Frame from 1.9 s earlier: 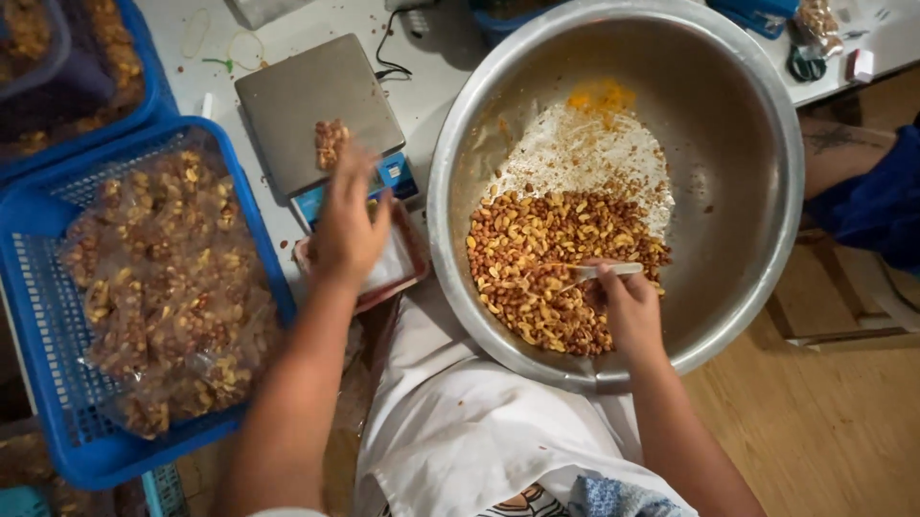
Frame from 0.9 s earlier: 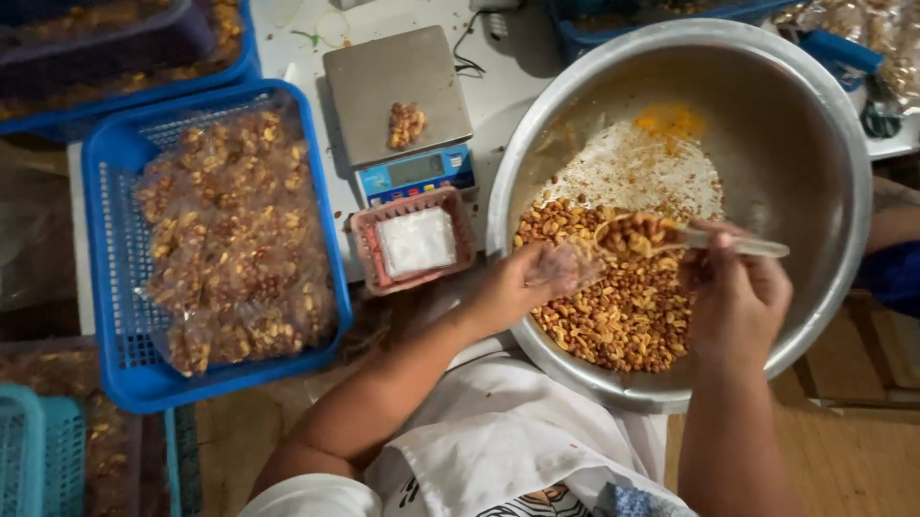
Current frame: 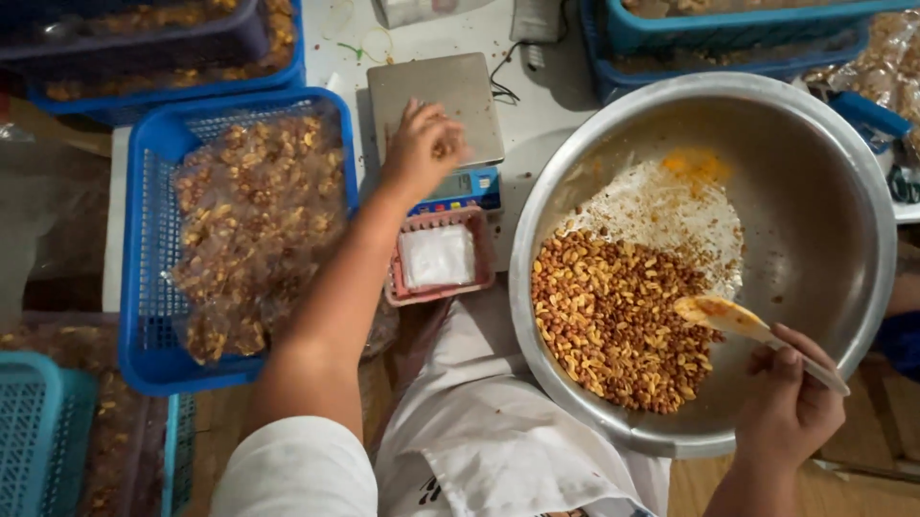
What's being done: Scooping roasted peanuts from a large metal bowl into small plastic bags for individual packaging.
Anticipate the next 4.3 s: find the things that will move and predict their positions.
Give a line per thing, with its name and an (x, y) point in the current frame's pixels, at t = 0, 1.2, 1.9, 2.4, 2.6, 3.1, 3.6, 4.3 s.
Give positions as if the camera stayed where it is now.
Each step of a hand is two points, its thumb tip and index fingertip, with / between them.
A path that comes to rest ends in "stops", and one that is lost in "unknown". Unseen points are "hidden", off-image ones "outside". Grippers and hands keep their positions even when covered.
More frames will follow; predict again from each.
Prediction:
plastic spoon: (756, 332) (668, 274) (663, 298) (697, 297) (710, 280) (640, 331) (646, 347) (657, 352)
small clear peanut bag: (451, 144) (420, 124) (420, 124) (420, 124) (420, 124) (409, 108) (575, 249) (591, 313)
small clear peanut bag: hidden hidden (484, 241) (604, 299) (598, 302) (502, 209) (425, 133) (425, 133)
left hand: (470, 151)/(462, 131) (440, 277)/(429, 241) (492, 222)/(501, 230) (606, 332)/(618, 297) (605, 294)/(625, 293) (455, 147)/(431, 93) (575, 225)/(569, 215) (596, 281)/(625, 282)
right hand: (795, 346)/(779, 331) (689, 296)/(679, 284) (690, 299)/(668, 296) (723, 323)/(693, 306) (734, 310)/(716, 306) (659, 331)/(644, 327) (668, 348)/(658, 340) (672, 354)/(658, 346)

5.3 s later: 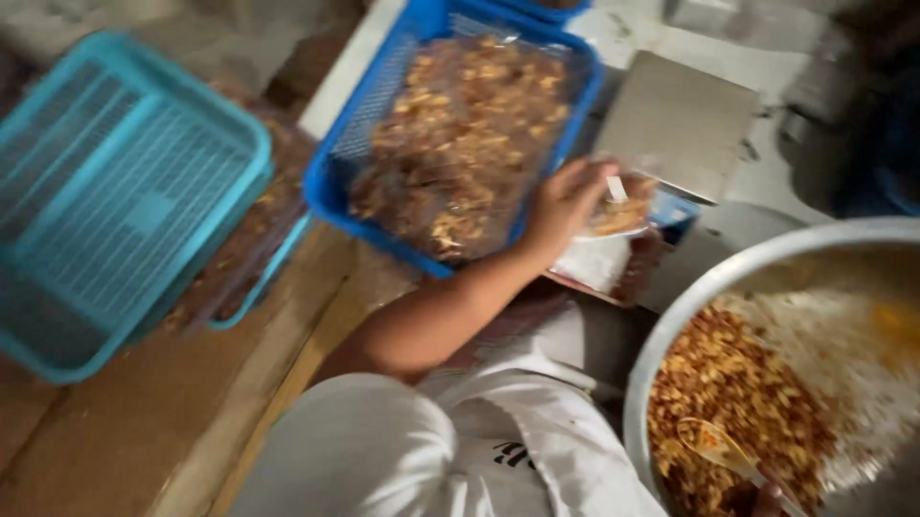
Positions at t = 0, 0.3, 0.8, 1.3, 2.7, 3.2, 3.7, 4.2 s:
plastic spoon: (745, 467) (732, 439) (824, 407) (724, 450) (749, 477) (820, 466) (760, 430) (885, 468)
small clear peanut bag: hidden hidden hidden hidden hidden hidden (700, 320) (749, 397)
left hand: (608, 172)/(609, 158) (368, 151)/(372, 140) (579, 248)/(596, 241) (602, 240)/(600, 243) (681, 173)/(696, 163) (565, 273)/(578, 256) (726, 319)/(724, 318) (727, 421)/(772, 401)
right hand: (748, 452)/(737, 440) (758, 446)/(745, 433) (848, 420)/(848, 412) (742, 459)/(729, 455) (765, 483)/(739, 494) (842, 475)/(827, 456) (788, 450)/(762, 451) (891, 514)/(889, 478)

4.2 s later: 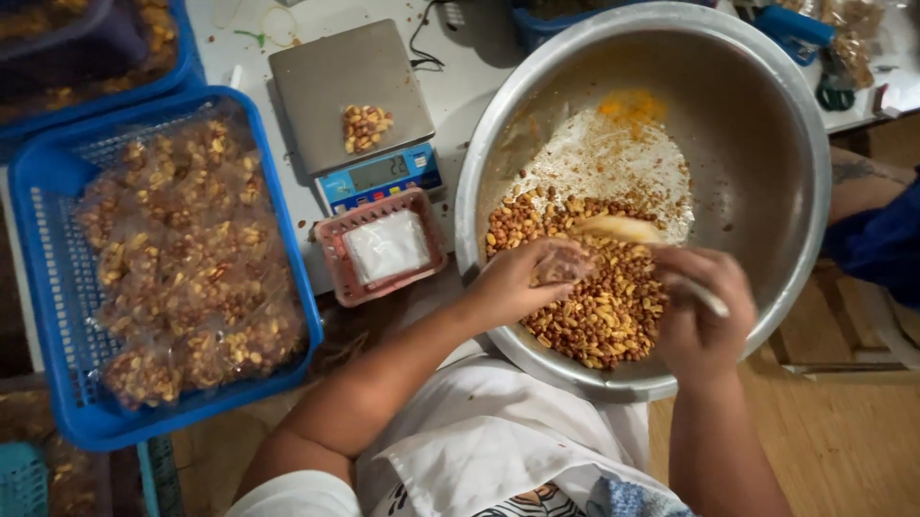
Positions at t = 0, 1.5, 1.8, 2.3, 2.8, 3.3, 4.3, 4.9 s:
plastic spoon: (655, 251) (647, 315) (628, 303) (637, 306) (643, 303) (642, 304) (637, 306) (644, 311)
small clear peanut bag: (367, 126) (538, 253) (508, 275) (357, 79) (333, 128) (333, 128) (454, 187) (541, 281)
small clear peanut bag: (562, 266) (321, 106) (321, 106) (427, 178) (540, 254) (541, 279) (319, 93) (319, 93)
left hand: (567, 294)/(579, 253) (531, 240)/(532, 240) (504, 249)/(522, 262) (383, 114)/(355, 70) (538, 249)/(535, 220) (545, 240)/(557, 247) (437, 167)/(452, 177) (545, 259)/(550, 261)
right hand: (682, 279)/(660, 258) (665, 316)/(654, 306) (647, 303)/(636, 295) (658, 307)/(646, 298) (660, 304)/(647, 296) (661, 305)/(649, 297) (654, 306)/(641, 299) (664, 312)/(651, 304)

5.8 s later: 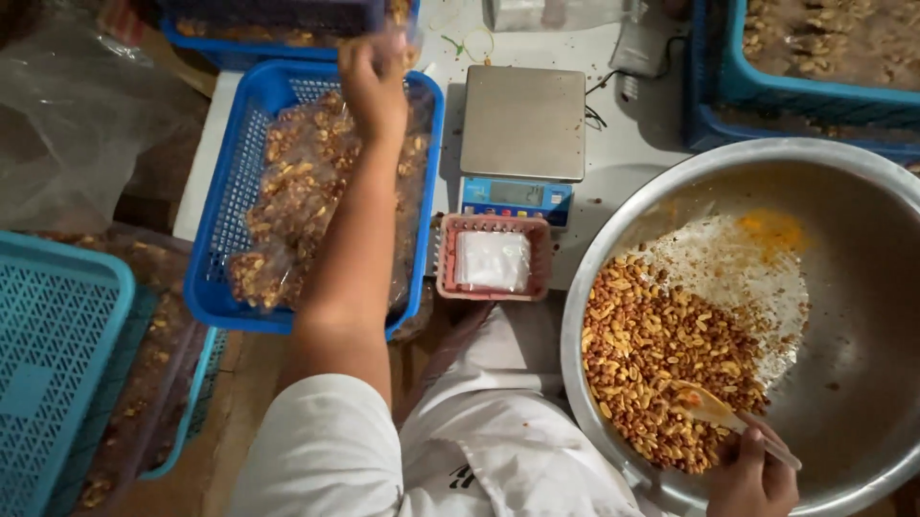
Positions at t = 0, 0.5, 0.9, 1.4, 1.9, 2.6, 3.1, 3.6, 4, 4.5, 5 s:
plastic spoon: (733, 421) (718, 427) (667, 376) (740, 373) (835, 376) (653, 386) (707, 382) (683, 403) (831, 398) (837, 374) (753, 383)
small clear peanut bag: hidden hidden hidden hidden (662, 350) (554, 143) (546, 145) (539, 147) stops
small clear peanut bag: hidden hidden hidden hidden hidden hidden hidden hidden (690, 371) (707, 362) (650, 249)
left hand: (396, 39)/(394, 48) (491, 190)/(497, 191) (479, 278)/(486, 252) (494, 263)/(497, 262) (675, 369)/(666, 364) (559, 146)/(562, 141) unknown
right hand: (755, 429)/(744, 414) (740, 444)/(730, 429) (688, 375)/(671, 377) (771, 375)/(753, 364) (859, 388)/(836, 375) (670, 381)/(652, 394) (728, 389)/(715, 381) (683, 407)/(669, 399) (847, 418)/(839, 397) (873, 405)/(848, 393) (763, 405)/(754, 394)

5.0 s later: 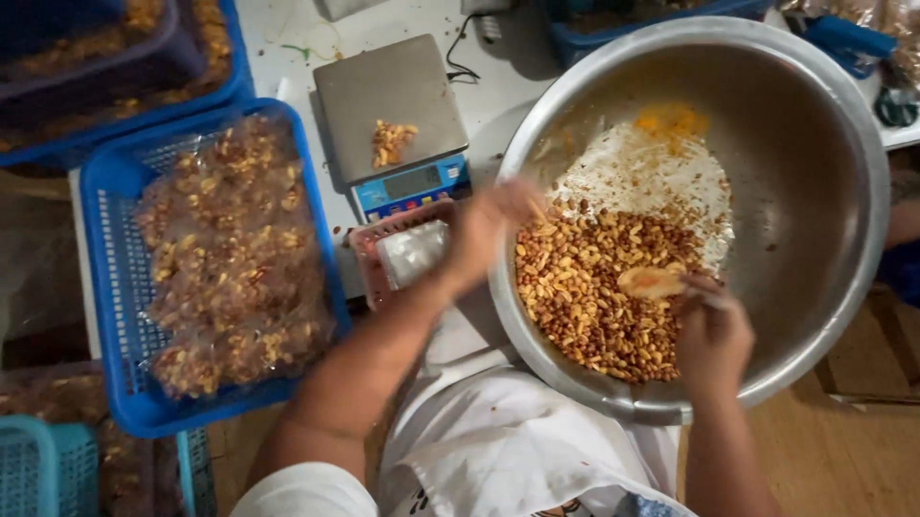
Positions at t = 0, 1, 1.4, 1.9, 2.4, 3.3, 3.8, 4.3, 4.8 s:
plastic spoon: (678, 286) (706, 276) (725, 277) (725, 286) (735, 283) (610, 307) (660, 277) (699, 280) (648, 333)
small clear peanut bag: (392, 141) (581, 318) (601, 311) (370, 111) (156, 109) hidden hidden hidden hidden
small clear peanut bag: (523, 205) (372, 119) (372, 119) (368, 111) (154, 109) hidden hidden hidden hidden
small clear peanut bag: hidden hidden hidden hidden hidden hidden (514, 269) (602, 280) (419, 128)
left hand: (514, 210)/(528, 215) (585, 332)/(608, 291) (603, 340)/(625, 278) (405, 153)/(411, 141) (163, 101)/(162, 100) (428, 270)/(428, 246) (519, 270)/(518, 265) (604, 312)/(610, 275) (430, 127)/(432, 125)
right hand: (694, 303)/(682, 296) (728, 283)/(711, 272) (758, 278)/(739, 268) (757, 288)/(742, 280) (765, 277)/(752, 267) (622, 304)/(610, 298) (687, 272)/(670, 271) (725, 297)/(695, 278) (653, 322)/(661, 352)

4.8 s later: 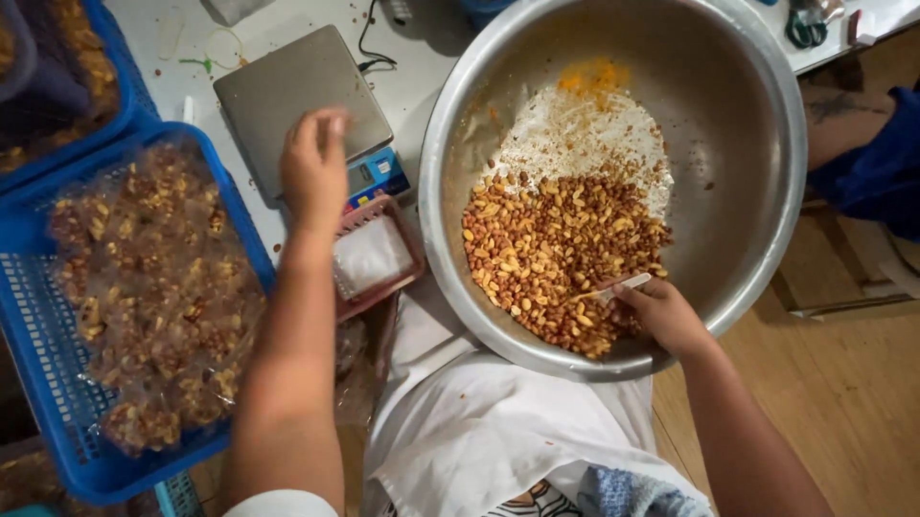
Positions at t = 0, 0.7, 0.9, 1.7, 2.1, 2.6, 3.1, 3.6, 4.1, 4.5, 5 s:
large metal bowl: (614, 180) (614, 180) (614, 180) (614, 180) (614, 180) (614, 180) (614, 180) (730, 122) (656, 147) (640, 153) (607, 176)
plastic spoon: (604, 294) (622, 242) (611, 240) (689, 215) (703, 250) (737, 257) (760, 263) (753, 276) (836, 282) (798, 279) (720, 257)
small clear peanut bag: (331, 129) (301, 146) (301, 146) (301, 146) (300, 128) (153, 162) hidden hidden hidden hidden hidden
small clear peanut bag: hidden hidden (381, 237) (500, 216) (312, 111) (297, 112) stops
left hand: (343, 127)/(345, 124) (355, 245)/(358, 232) (368, 212)/(382, 205) (494, 204)/(505, 198) (301, 102)/(316, 94) (143, 159)/(148, 149) (141, 178)/(76, 155) (514, 182)/(501, 113) (364, 189)/(343, 164) (398, 214)/(387, 190) (386, 266)/(381, 247)
right hand: (606, 283)/(619, 311) (640, 232)/(627, 231) (631, 229)/(617, 227) (713, 227)/(701, 210) (732, 253)/(722, 239) unknown

